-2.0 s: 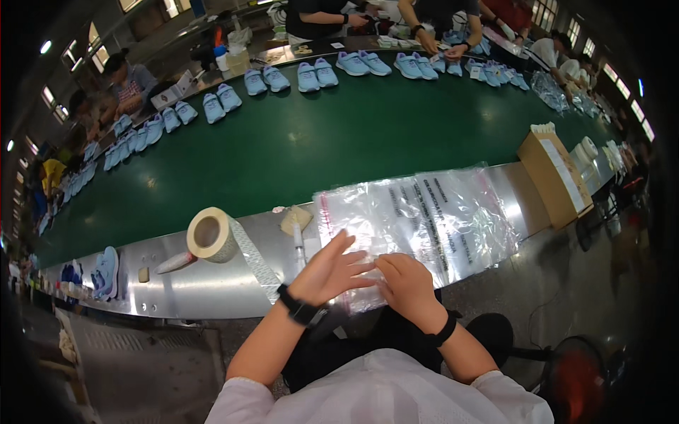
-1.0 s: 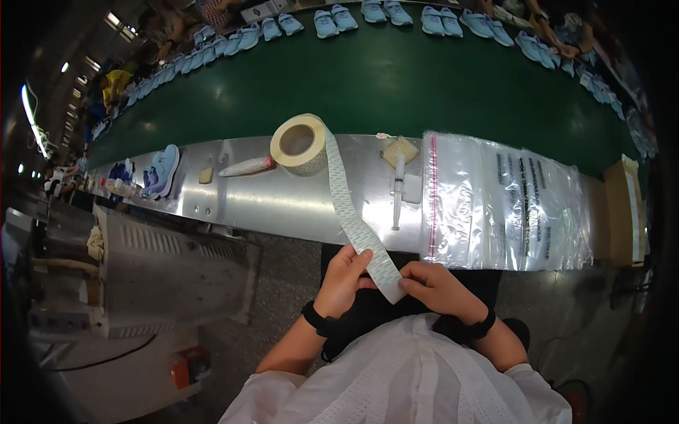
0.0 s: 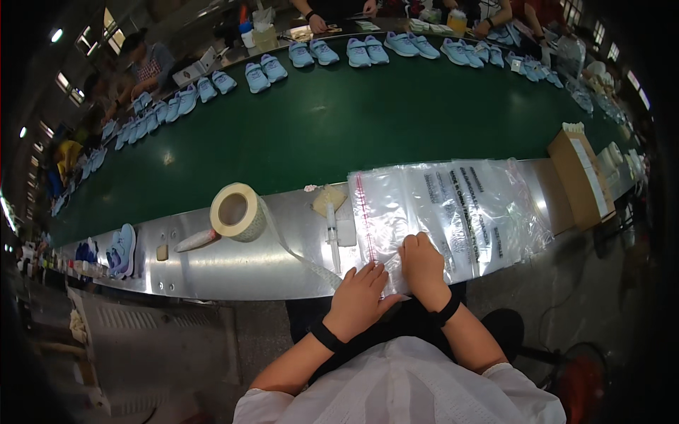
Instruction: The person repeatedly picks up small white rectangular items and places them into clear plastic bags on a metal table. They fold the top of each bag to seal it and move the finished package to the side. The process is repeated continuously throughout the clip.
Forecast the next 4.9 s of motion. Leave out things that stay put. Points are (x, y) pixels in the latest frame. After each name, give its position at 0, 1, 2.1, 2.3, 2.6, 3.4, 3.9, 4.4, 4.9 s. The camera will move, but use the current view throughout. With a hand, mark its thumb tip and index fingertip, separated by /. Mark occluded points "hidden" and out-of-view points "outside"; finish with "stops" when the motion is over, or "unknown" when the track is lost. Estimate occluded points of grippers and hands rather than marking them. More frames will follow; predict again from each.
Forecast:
clear printed plastic bag: (412, 226) (432, 229) (485, 217) (485, 217) (485, 217) (485, 217) hidden hidden hidden
clear printed plastic bag: hidden hidden (404, 235) (404, 235) (404, 235) (408, 228) (416, 229) (421, 234) (490, 213)
small white label: (403, 299) (403, 227) hidden hidden hidden hidden hidden hidden hidden
small white label: hidden hidden hidden hidden (331, 312) (405, 306) (388, 219) hidden hidden
left hand: (394, 295)/(387, 272) (402, 216)/(413, 219) (327, 313)/(334, 307) (324, 308)/(334, 302) (328, 317)/(317, 301) (391, 301)/(388, 275) (381, 216)/(401, 228) (383, 217)/(400, 223) (319, 286)/(340, 283)
right hand: (399, 247)/(410, 245) (444, 226)/(444, 228) (446, 275)/(440, 263) (358, 313)/(349, 305) (342, 308)/(340, 307) (393, 249)/(402, 247) (419, 238)/(417, 240) (407, 273)/(409, 249) (542, 237)/(550, 235)

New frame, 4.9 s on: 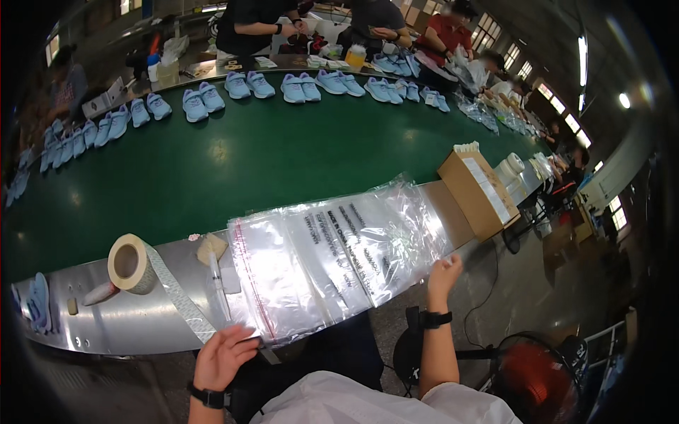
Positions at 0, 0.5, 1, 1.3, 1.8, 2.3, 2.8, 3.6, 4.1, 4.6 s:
clear printed plastic bag: (382, 242) (367, 249) (367, 249) (367, 249) (367, 249) (367, 249) hidden hidden hidden hidden
clear printed plastic bag: (297, 270) (297, 270) (297, 270) (297, 270) (297, 270) (296, 268) (305, 269) (323, 264) (357, 251) (367, 247)
small white label: hidden hidden hidden hidden (249, 356) (289, 339) (278, 263) hidden hidden hidden
left hand: (216, 334)/(236, 330) (229, 356)/(233, 348) (152, 291)/(164, 285) (169, 329)/(174, 325) (247, 362)/(250, 356) (278, 337)/(277, 319) (276, 260)/(296, 269) (273, 302)/(278, 289) (215, 356)/(218, 353) (207, 346)/(215, 337)
right hand: (441, 256)/(450, 252) (335, 290)/(336, 274) (255, 351)/(256, 350) (281, 367)/(281, 365) (255, 359)/(260, 356) (281, 295)/(292, 293) (322, 272)/(319, 280) (334, 269)/(329, 266) (414, 269)/(416, 260) (252, 366)/(252, 365)

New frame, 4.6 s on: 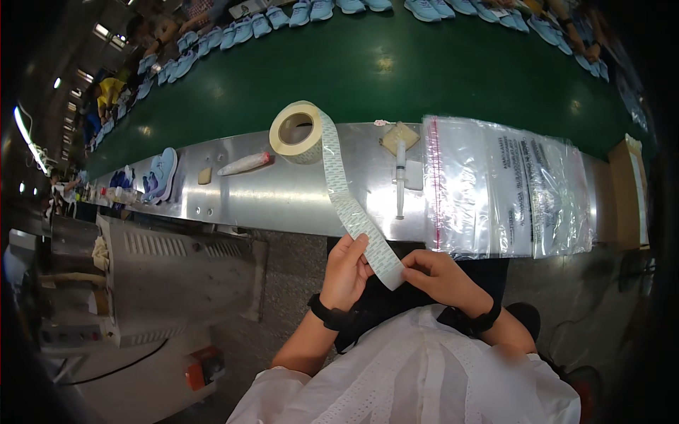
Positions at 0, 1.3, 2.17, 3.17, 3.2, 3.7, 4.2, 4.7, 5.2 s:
clear printed plastic bag: (481, 189) (482, 186) (485, 191) (545, 198) stops
small white label: hidden (457, 272) (478, 203) hidden hidden hidden hidden hidden hidden
small white label: hidden hidden hidden hidden hidden hidden (403, 259) (387, 236) (452, 260)
left hand: (366, 237)/(376, 230) (450, 265)/(448, 237) (463, 180)/(470, 188) (387, 257)/(395, 253) (387, 257)/(397, 253) (409, 280)/(413, 263) (400, 264)/(405, 253) (388, 237)/(394, 229) (441, 252)/(440, 222)
right hand: (405, 272)/(403, 271) (464, 211)/(474, 212) (468, 244)/(479, 220) (445, 251)/(440, 246) (429, 256)/(424, 251) (423, 275)/(421, 273) (413, 261)/(412, 257) (435, 261)/(435, 260) (459, 203)/(472, 201)

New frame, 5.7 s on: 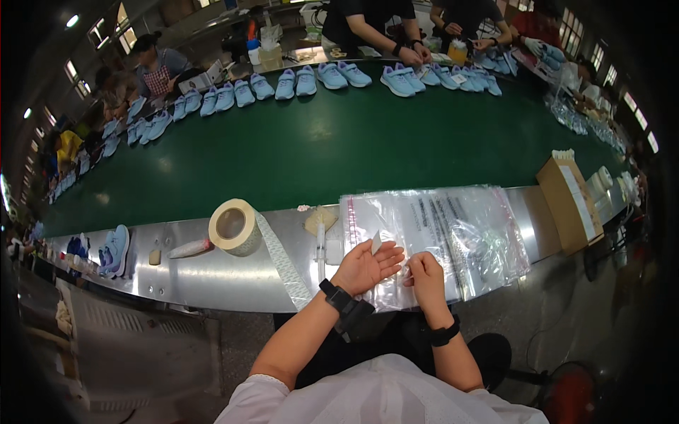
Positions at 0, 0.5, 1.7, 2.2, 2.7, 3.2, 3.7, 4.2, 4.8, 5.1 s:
clear printed plastic bag: (405, 250) (403, 253) (470, 243) (470, 243) (470, 243) hidden hidden hidden hidden hidden
clear printed plastic bag: hidden hidden (396, 251) (396, 251) (398, 250) (406, 250) (406, 252) (469, 242) (461, 242) (461, 242)
small white label: hidden hidden hidden (300, 303) (386, 320) (399, 257) hidden hidden hidden hidden
left hand: (374, 240)/(397, 246) (366, 239)/(381, 246) (298, 323)/(290, 310) (294, 308)/(296, 301) (374, 313)/(366, 287) (398, 245)/(406, 248) (367, 270)/(382, 276) (301, 324)/(302, 330) (277, 277)/(293, 280) (243, 269)/(251, 268)
right hand: (413, 258)/(409, 263) (392, 294)/(394, 275) (330, 323)/(329, 322) (336, 317)/(340, 317) (393, 260)/(398, 262) (432, 250)/(428, 252) (405, 273)/(404, 268) (524, 274)/(525, 273) (342, 323)/(346, 322) (372, 356)/(376, 353)

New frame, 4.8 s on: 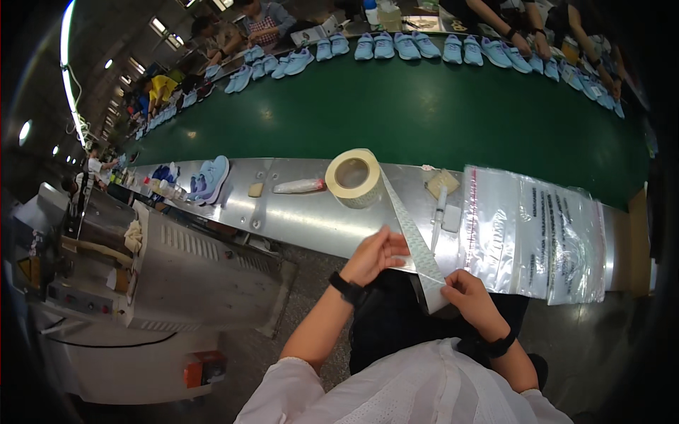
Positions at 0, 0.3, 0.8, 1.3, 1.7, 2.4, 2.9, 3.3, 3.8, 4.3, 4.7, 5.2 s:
roll of white labels with trailing strip: (354, 178) (361, 175) (359, 171) (362, 173) (362, 173) (362, 173) (362, 173) (362, 173) (361, 172) (361, 173) (368, 173) (368, 173)
clear printed plastic bag: (509, 233) (509, 233) (509, 233) (513, 233) (511, 233) (516, 237) (537, 242) (566, 248) (567, 246) (567, 246) (567, 246) hidden
small white label: hidden hidden hidden hidden (466, 309) (508, 245) hidden hidden hidden hidden hidden hidden
small white label: hidden hidden hidden hidden hidden hidden hidden hidden hidden (425, 297) (461, 287) (495, 217)
left hand: (389, 231)/(403, 238) (356, 215)/(362, 216) (433, 301)/(436, 291) (469, 300)/(468, 270) (460, 303)/(463, 274) (515, 227)/(516, 234) (465, 249)/(466, 243) (407, 290)/(405, 289) (382, 282)/(388, 282) (421, 303)/(423, 300) (455, 288)/(463, 272) (490, 217)/(508, 225)
right hand: (440, 292)/(444, 293) (458, 335)/(461, 332) (436, 300)/(441, 300) (483, 259)/(492, 257) (486, 254)/(496, 257) (519, 251)/(520, 245) (553, 246)/(546, 244) (586, 287)/(591, 280) (414, 312)/(413, 308) (430, 301)/(432, 303) (475, 269)/(483, 272) (510, 247)/(508, 251)

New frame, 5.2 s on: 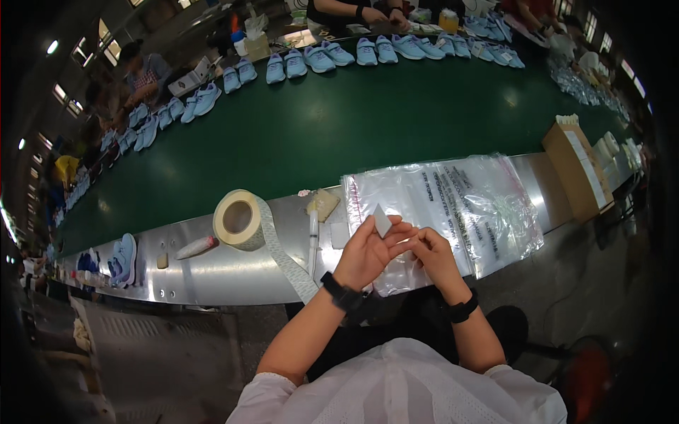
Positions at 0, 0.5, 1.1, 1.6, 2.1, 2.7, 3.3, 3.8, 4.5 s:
clear printed plastic bag: (408, 228) (417, 230) (482, 217) (476, 218) (476, 218) (476, 218) hidden hidden hidden
clear printed plastic bag: hidden hidden (405, 230) (405, 230) (405, 230) (404, 228) (422, 227) (415, 230) (474, 216)
small white label: hidden hidden hidden hidden (334, 327) (402, 301) (412, 228) hidden hidden
left hand: (376, 223)/(400, 223) (398, 216)/(409, 223) (327, 293)/(337, 296) (310, 312)/(319, 310) (336, 327)/(335, 315) (388, 299)/(384, 273) (407, 217)/(418, 222) (378, 246)/(393, 246) (327, 313)/(331, 307)
right hand: (414, 241)/(413, 244) (413, 265)/(414, 250) (537, 239)/(538, 239) (350, 322)/(347, 317) (342, 322)/(342, 318) (392, 251)/(404, 246) (447, 229)/(445, 231) (413, 262)/(415, 249) (466, 258)/(462, 251)

